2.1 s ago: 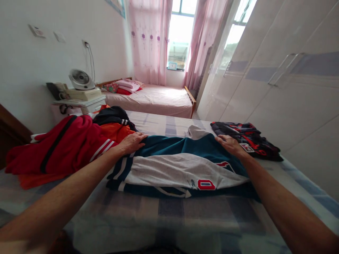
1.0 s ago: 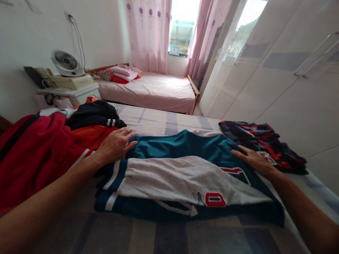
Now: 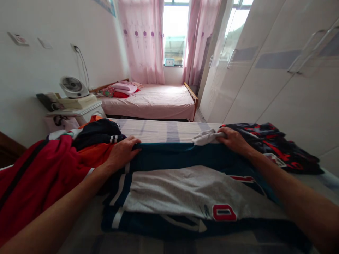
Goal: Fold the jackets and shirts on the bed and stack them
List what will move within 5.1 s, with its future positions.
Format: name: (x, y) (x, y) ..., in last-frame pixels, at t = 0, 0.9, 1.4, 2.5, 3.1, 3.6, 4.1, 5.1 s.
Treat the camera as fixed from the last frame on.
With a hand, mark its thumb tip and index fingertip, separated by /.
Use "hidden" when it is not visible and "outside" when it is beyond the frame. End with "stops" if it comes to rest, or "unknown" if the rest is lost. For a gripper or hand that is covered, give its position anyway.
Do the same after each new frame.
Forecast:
teal and gray zip jacket: (191, 189) (194, 194) (195, 197) (202, 204) (201, 199) (202, 198) (202, 205) (196, 193)
right hand: (218, 138)/(217, 135) (223, 152)/(222, 155) (239, 154)/(234, 149) (261, 238)/(248, 237) (242, 170)/(238, 173) (240, 160)/(239, 167) (242, 162)/(240, 160) (233, 190)/(225, 182)

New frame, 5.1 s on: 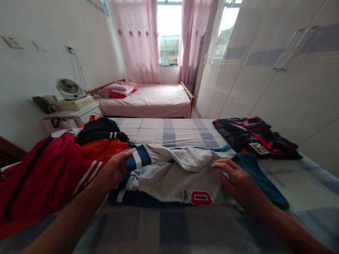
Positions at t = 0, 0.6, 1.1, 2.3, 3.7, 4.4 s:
teal and gray zip jacket: (188, 176) (189, 176) (190, 177) (186, 180) (159, 172) (155, 170)
left hand: (138, 155)/(138, 151) (127, 163)/(134, 158) (140, 176)/(134, 174) (150, 178)/(151, 161) (140, 174)/(155, 160) (119, 203)/(129, 198)
right hand: (219, 172)/(213, 167) (211, 162)/(207, 154) (213, 162)/(209, 158) (244, 158)/(241, 152) (171, 123)/(172, 123) (167, 141)/(171, 145)

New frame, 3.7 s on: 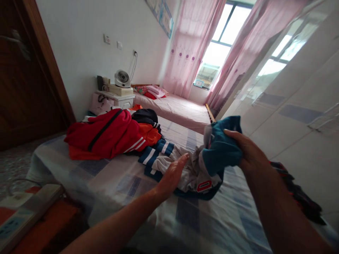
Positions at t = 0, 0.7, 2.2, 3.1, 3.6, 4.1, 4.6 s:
teal and gray zip jacket: (196, 164) (176, 166) (196, 172) (194, 176) (196, 175) (198, 169) (196, 173)
left hand: (184, 158)/(191, 155) (159, 172)/(164, 173) (178, 157)/(176, 151) unknown
right hand: (221, 132)/(218, 133) (196, 146)/(195, 151) (225, 181)/(223, 174) (217, 163)/(213, 163) (217, 160)/(215, 157) (183, 188)/(183, 190) (194, 180)/(191, 176)

